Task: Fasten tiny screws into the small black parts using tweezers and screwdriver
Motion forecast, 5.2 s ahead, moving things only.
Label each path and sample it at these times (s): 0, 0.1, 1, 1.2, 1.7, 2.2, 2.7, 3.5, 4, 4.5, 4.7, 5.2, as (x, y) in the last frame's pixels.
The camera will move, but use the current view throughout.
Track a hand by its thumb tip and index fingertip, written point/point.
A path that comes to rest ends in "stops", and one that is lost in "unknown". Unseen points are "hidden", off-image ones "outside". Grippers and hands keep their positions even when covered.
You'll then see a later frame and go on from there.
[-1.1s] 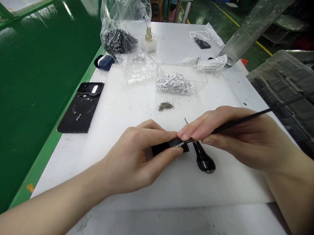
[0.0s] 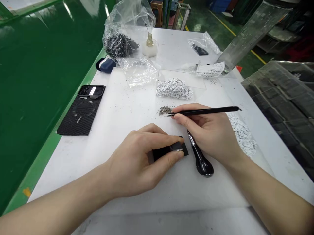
black tweezers: (204, 112) (203, 112) (229, 108) (239, 125) (236, 136) (235, 135) (234, 133) (234, 132) (237, 144) (239, 137) (238, 138) (237, 143)
left hand: (180, 154)/(189, 147) (180, 153)/(188, 148) (178, 154)/(187, 143) (177, 153)/(185, 142) (176, 151)/(185, 145) (175, 151)/(182, 147) (176, 151)/(183, 149) (177, 150)/(184, 149) (177, 151)/(187, 148) (175, 151)/(184, 150) (176, 151)/(185, 148) (176, 151)/(183, 149)
right hand: (177, 117)/(172, 113) (176, 117)/(172, 112) (192, 115)/(188, 113) (207, 134)/(204, 132) (199, 148)/(194, 145) (197, 147)/(191, 144) (197, 147)/(191, 143) (197, 145)/(192, 141) (199, 149)/(190, 150) (199, 148)/(193, 148) (199, 148)/(192, 148) (198, 150)/(193, 153)

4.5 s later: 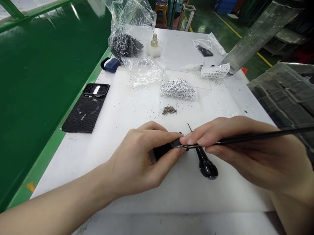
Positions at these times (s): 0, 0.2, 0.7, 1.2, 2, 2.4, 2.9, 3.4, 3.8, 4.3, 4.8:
black tweezers: (248, 138) (247, 139) (246, 144) (247, 134) (244, 137) (244, 138) (257, 136) (213, 151) stops
black bulb-handled screwdriver: (204, 161) (204, 161) (204, 161) (204, 161) (204, 161) (204, 161) (204, 161) (204, 161) (209, 164) hidden hidden
left hand: (179, 151)/(188, 150) (180, 151)/(189, 148) (180, 151)/(186, 149) (181, 151)/(186, 148) (181, 151)/(187, 148) (180, 152)/(187, 150) (181, 151)/(192, 146) (185, 155)/(196, 146) (185, 153)/(191, 143) (185, 155)/(194, 150) (182, 154)/(190, 158)
right hand: (205, 148)/(198, 147) (204, 148)/(198, 148) (204, 150)/(199, 153) (206, 145)/(202, 144) (204, 145)/(199, 145) (206, 146)/(200, 147) (214, 143)/(209, 146) (216, 128)/(198, 129) (201, 151)/(185, 135) (234, 147)/(223, 166) (222, 150)/(202, 164)

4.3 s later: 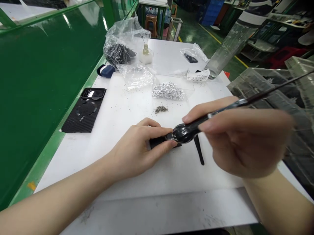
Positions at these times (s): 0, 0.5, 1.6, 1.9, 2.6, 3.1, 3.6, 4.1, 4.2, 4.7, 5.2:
black tweezers: (198, 146) (198, 146) (198, 146) (198, 146) (198, 146) (198, 146) (198, 146) (198, 146) (198, 146) (204, 142) (258, 115)
black bulb-handled screwdriver: (201, 123) (195, 124) (197, 133) (192, 149) stops
black rectangular block: (164, 142) (164, 142) (166, 142) (167, 139) (168, 140) (168, 140) (168, 142) (167, 141) (166, 142) (170, 146) (171, 146)
tiny white plastic piece: hidden hidden hidden hidden hidden hidden (189, 121) (170, 136) (168, 135) (173, 143) (175, 144)
left hand: (173, 143)/(181, 140) (171, 143)/(178, 146) (172, 143)/(177, 132) (169, 142)/(175, 143) (164, 72)/(165, 68) (184, 140)/(184, 125) (173, 141)/(171, 128) (171, 140)/(175, 133) (171, 141)/(175, 135) (173, 146)/(179, 139) (173, 145)/(180, 138)
right hand: (202, 128)/(192, 138) (195, 131)/(180, 140) (195, 125)/(192, 124) (188, 142)/(184, 144) (206, 130)/(200, 126) (209, 119)/(206, 120) (196, 120)/(188, 116) (176, 134)/(171, 136) (174, 136)/(172, 134) (190, 124)/(192, 122) (224, 97)/(210, 96)

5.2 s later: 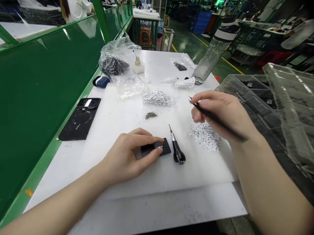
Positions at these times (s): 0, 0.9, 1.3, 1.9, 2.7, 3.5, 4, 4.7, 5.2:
black tweezers: (218, 120) (178, 114) (179, 117) (179, 118) (197, 118) (192, 126) (192, 124) (193, 123) (189, 126)
left hand: (158, 149)/(165, 142) (158, 151)/(166, 144) (159, 152)/(166, 145) (157, 152)/(166, 144) (159, 152)/(166, 147) (159, 153)/(163, 152) (159, 152)/(161, 154) (159, 151)/(162, 153) (158, 152)/(151, 162)
right hand: (198, 104)/(188, 104) (158, 117)/(155, 114) (159, 119)/(155, 116) (158, 120)/(155, 117) (174, 134)/(170, 133) (170, 143)/(166, 140) (170, 142)/(164, 139) (171, 141)/(166, 139) (168, 140)/(162, 138)

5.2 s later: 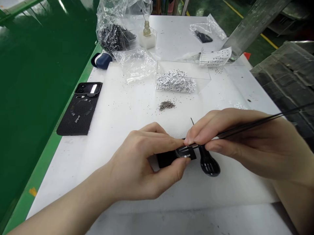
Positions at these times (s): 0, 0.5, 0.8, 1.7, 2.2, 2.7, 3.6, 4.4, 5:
black tweezers: (245, 128) (245, 125) (247, 131) (249, 133) (250, 131) (251, 129) (273, 142) (213, 103) (215, 105)
left hand: (184, 161)/(175, 176) (185, 159)/(177, 176) (186, 161)/(178, 175) (185, 161)/(178, 172) (185, 161)/(180, 171) (185, 161)/(183, 167) (185, 162)/(194, 161) (183, 161)/(195, 156) (185, 159)/(194, 155)
right hand: (203, 147)/(198, 147) (206, 146)/(204, 146) (209, 152)/(205, 152) (207, 150)/(204, 153) (207, 150)/(203, 151) (210, 151)/(206, 153) (208, 161)/(203, 163) (179, 108)/(174, 107) (181, 108)/(176, 108)

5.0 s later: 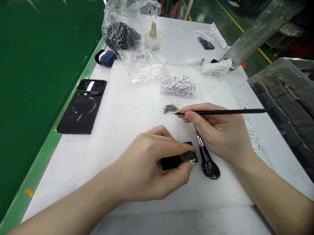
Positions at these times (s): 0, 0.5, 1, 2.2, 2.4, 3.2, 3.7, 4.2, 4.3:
black tweezers: (221, 112) (251, 127) (247, 132) (252, 134) (253, 135) (244, 112) (210, 119) stops
left hand: (191, 163)/(199, 158) (189, 162)/(197, 159) (190, 162)/(195, 162) (192, 164)/(203, 163) (192, 163)/(201, 163) (190, 163)/(202, 160) (190, 161)/(188, 175) stops
right hand: (188, 113)/(182, 112) (216, 147)/(212, 146) (215, 151)/(210, 151) (218, 151)/(213, 153) (218, 153)/(215, 155) (198, 117)/(194, 118) (180, 120)/(173, 117) stops

